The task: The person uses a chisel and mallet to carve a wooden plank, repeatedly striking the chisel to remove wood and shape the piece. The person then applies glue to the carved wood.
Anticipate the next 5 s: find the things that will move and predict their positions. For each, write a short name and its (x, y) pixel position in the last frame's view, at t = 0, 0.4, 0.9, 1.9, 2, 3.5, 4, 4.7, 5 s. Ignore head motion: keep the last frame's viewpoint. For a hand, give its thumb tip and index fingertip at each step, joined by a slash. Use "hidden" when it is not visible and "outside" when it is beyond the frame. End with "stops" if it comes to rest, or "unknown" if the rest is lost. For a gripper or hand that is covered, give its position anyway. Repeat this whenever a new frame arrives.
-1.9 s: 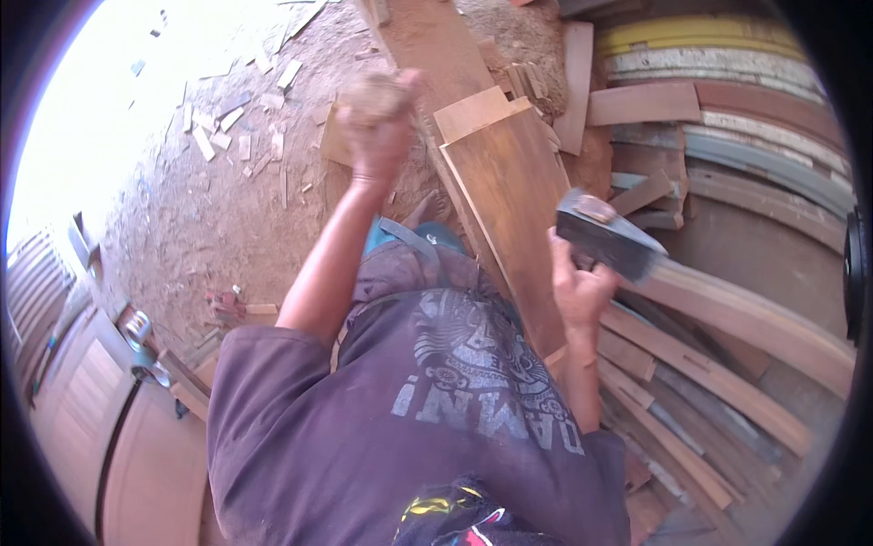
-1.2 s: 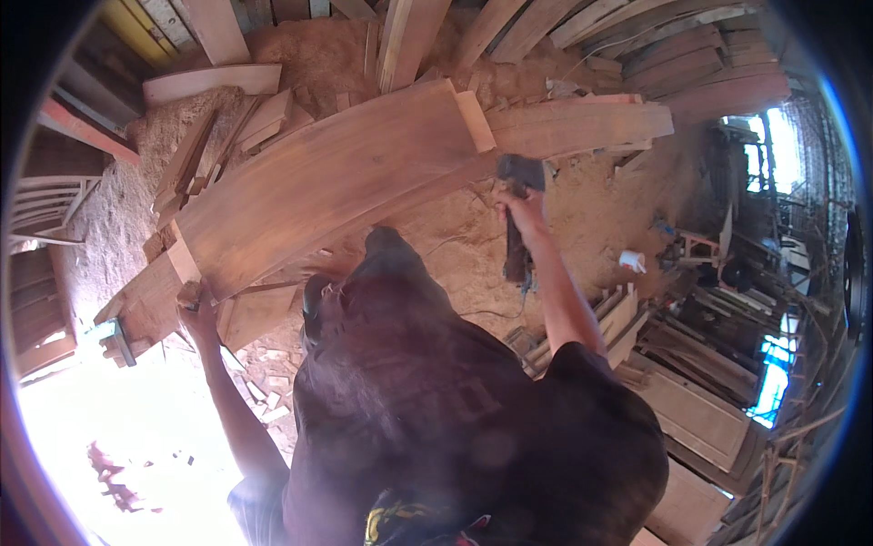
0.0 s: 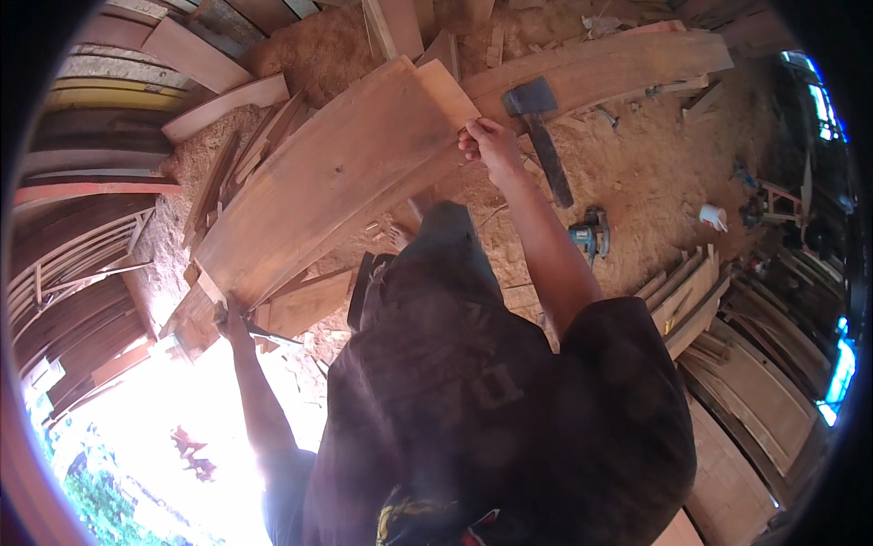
chisel with frayed wooden handle: (251, 328) (240, 336) (239, 335) (316, 394) (313, 390) (332, 153) (365, 119) (443, 45) (415, 135)
reddish-brown plank with tenons: (331, 177) (341, 201) (332, 197) (358, 204) (349, 194) outside outside stops
left hand: (229, 294)/(224, 298) (226, 300)/(215, 301) (224, 298)/(214, 301) (310, 370)/(301, 371) (307, 365)/(296, 364) (350, 149)/(340, 156) (383, 117)/(368, 123) (496, 107)/(473, 68) (335, 299)/(309, 307)
right hand: (467, 121)/(463, 129) (486, 176)/(481, 177) (481, 189)/(482, 184) (357, 242)/(354, 234) (355, 225)/(351, 214) outside outside (442, 58)/(430, 72) (438, 126)/(429, 117)

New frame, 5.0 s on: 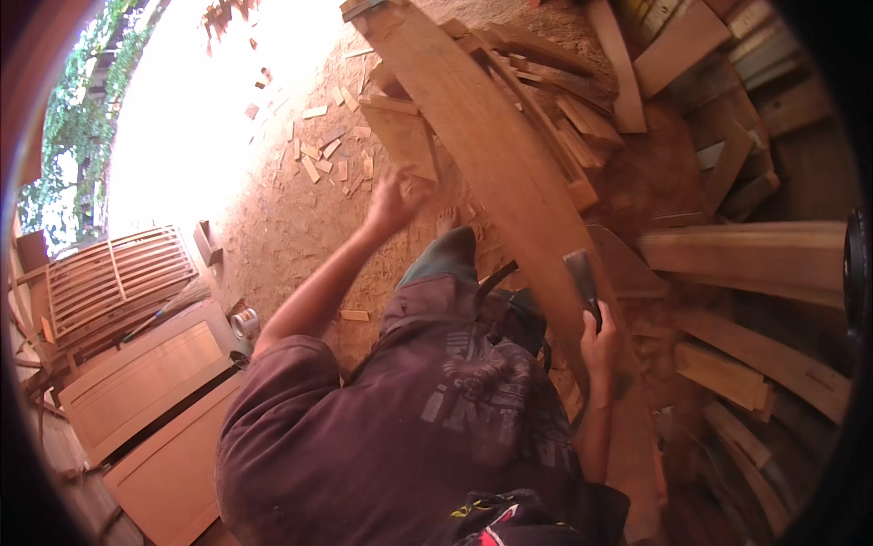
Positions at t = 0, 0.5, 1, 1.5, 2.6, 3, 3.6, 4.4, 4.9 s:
chisel with frayed wooden handle: (588, 293) (602, 310) (584, 308) stops
hatchet used as a mallet: (522, 317) (522, 317) (522, 317) (522, 317) (522, 317) (522, 317) (522, 317) (597, 399) (592, 394)
yellowish plank with tenons: (402, 141) (413, 136) (393, 189) (393, 210) (391, 167) (379, 128) (490, 140) (462, 118) (458, 118)
left hand: (428, 197)/(418, 167) (391, 126)/(388, 106) (364, 209)/(366, 194) (358, 244)/(363, 230) (364, 182)/(369, 163) (333, 115)/(358, 111) (494, 86)/(478, 85) (542, 195)/(548, 124) (553, 203)/(560, 127)
right hand: (592, 311)/(600, 300) (600, 326)/(620, 315) (435, 231)/(433, 239) (406, 252)/(406, 269) (410, 184)/(408, 174) (385, 114)/(397, 106) (599, 205)/(587, 203) (577, 404)/(597, 411) (575, 382)/(588, 387)

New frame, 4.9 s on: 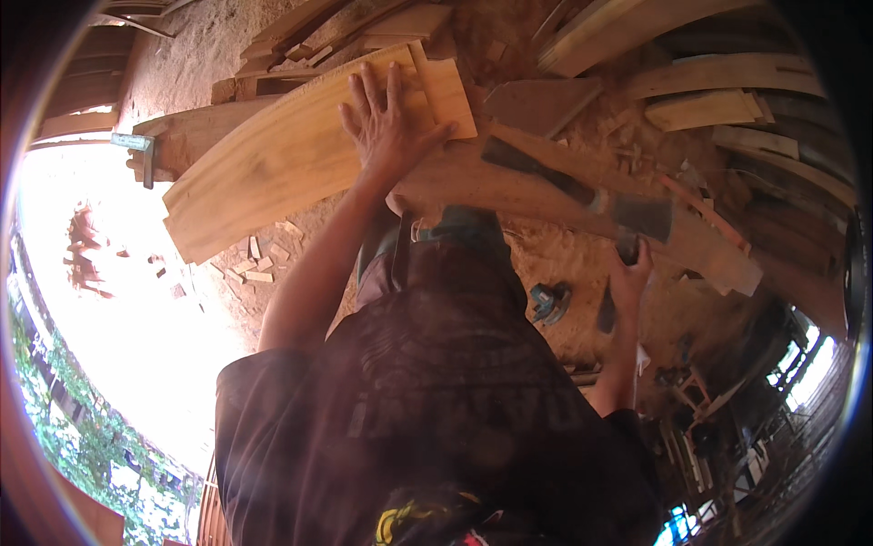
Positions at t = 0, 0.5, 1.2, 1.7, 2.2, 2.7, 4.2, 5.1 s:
chisel with frayed wooden handle: (548, 175) (548, 175) (548, 175) (548, 175) (530, 165) (576, 235) (446, 119) (431, 105)
hatchet used as a mallet: (630, 243) (500, 156) (573, 185) (615, 236) (623, 231) (623, 231) (619, 225) (586, 51)
yellowish plank with tenons: (307, 150) (302, 152) (304, 152) (311, 140) (282, 109) (315, 141) (334, 157) (334, 157)
left hand: (453, 127)/(391, 63) (452, 121)/(393, 60) (393, 168)/(357, 94) (281, 194)/(293, 140) (231, 145)/(220, 111) (327, 98)/(293, 86) (435, 64)/(442, 97) (438, 50)/(444, 76)
right hand: (608, 241)/(620, 232) (488, 170)/(505, 146) (546, 182)/(560, 177) (614, 225)/(631, 224) (546, 182)/(555, 158) (568, 254)/(570, 249) (603, 224)/(618, 225) (561, 79)/(572, 60)

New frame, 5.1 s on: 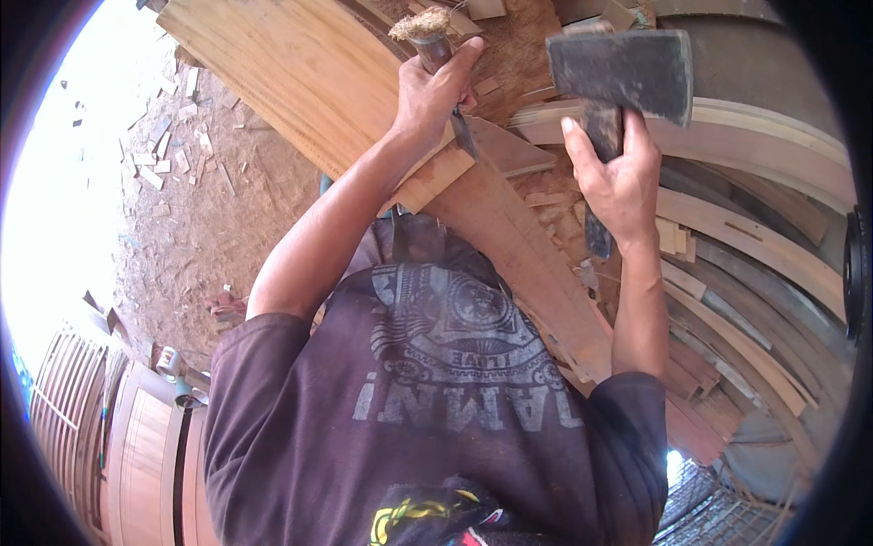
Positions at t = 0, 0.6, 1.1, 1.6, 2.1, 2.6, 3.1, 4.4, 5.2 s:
chisel with frayed wooden handle: (445, 79) (438, 95) (425, 102) (444, 124) (445, 104) (449, 114) (276, 78) (220, 109) (211, 135)
hatchet used as a mallet: (610, 116) outside outside (424, 30) outside (464, 16) (533, 243) (517, 257) (517, 257)
yellowish plank with tenons: (314, 82) (314, 82) (314, 82) (314, 82) (314, 82) (314, 82) (314, 82) (349, 57) (322, 115)
left hand: (480, 44)/(464, 67) (459, 64)/(458, 85) (449, 73)/(448, 90) (466, 92)/(466, 106) (477, 66)/(473, 91) (482, 72)/(476, 98) (344, 44)/(322, 61) (235, 52)/(233, 73) (235, 99)/(233, 95)
right hand: (569, 126)/(586, 118) outside (420, 25)/(422, 3) (466, 69)/(461, 40) (515, 33)/(519, 5) (504, 48)/(506, 28) (511, 247)/(513, 243) (500, 156)/(520, 145) (417, 237)/(433, 228)

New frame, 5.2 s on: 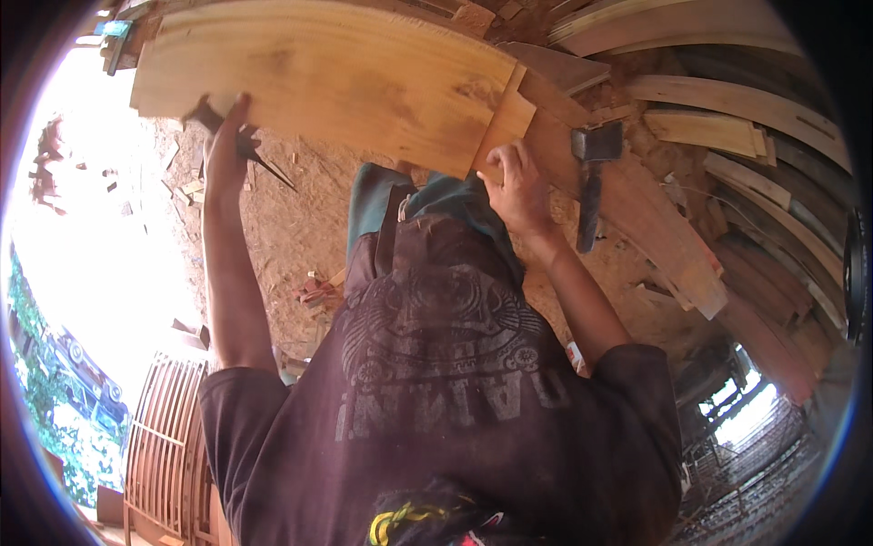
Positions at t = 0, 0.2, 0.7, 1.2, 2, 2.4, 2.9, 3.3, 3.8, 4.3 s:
chisel with frayed wooden handle: (239, 141) (246, 112) (282, 185) (397, 177) (416, 165) (398, 178) (402, 172) (415, 140) (424, 128) (444, 121)
hatchet used as a mallet: (593, 172) (593, 172) (594, 174) (633, 149) (640, 142) (633, 144) (627, 144) (595, 95) (565, 135) (323, 148)
yellowish plank with tenons: (334, 79) (351, 50) (471, 104) stops
left hand: (242, 100)/(241, 97) (280, 66)/(270, 72) (250, 156)/(262, 155) (382, 141)/(393, 154) (405, 138)/(403, 137) (350, 161)/(388, 151) (349, 142)/(384, 161) (372, 95)/(399, 124) (387, 77)/(406, 107) (423, 68)/(436, 99)
right hand: (481, 174)/(495, 159) (486, 146)/(504, 127) (572, 185)/(601, 178) (613, 166)/(620, 161) (601, 143)/(608, 131) (595, 145)/(603, 133) (592, 144)/(600, 135) (571, 113)/(574, 90) (268, 92)/(269, 40) (388, 69)/(367, 37)

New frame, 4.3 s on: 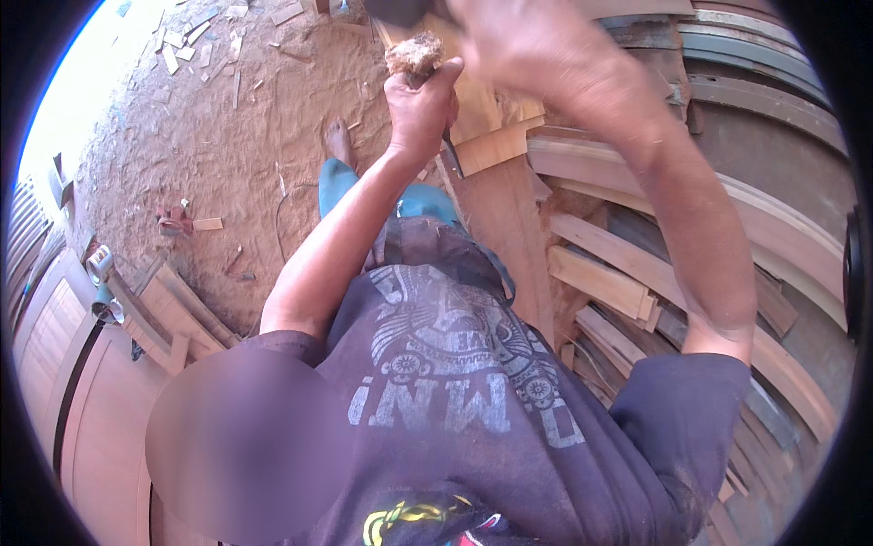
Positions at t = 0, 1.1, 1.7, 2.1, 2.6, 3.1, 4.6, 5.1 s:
chisel with frayed wooden handle: (435, 109) (428, 113) (438, 119) (446, 126) (433, 126) (436, 121) (474, 204) (523, 158)
hatchet used as a mallet: (406, 10) hidden (463, 27) (490, 35) (553, 95) (459, 44) (511, 278) (511, 278)
left hand: (458, 63)/(446, 89) (440, 67)/(426, 91) (469, 88)/(454, 96) (479, 99)/(465, 107) (461, 92)/(447, 109) (456, 77)/(439, 92) (447, 248)/(498, 215) (359, 87)/(353, 70)
right hand: (477, 22)/(477, 1) (472, 2)/outside (518, 51)/(517, 26) (526, 69)/(528, 39) (565, 106)/(569, 59) (475, 46)/(476, 23) (508, 176)/(472, 167) (501, 153)/(508, 160)

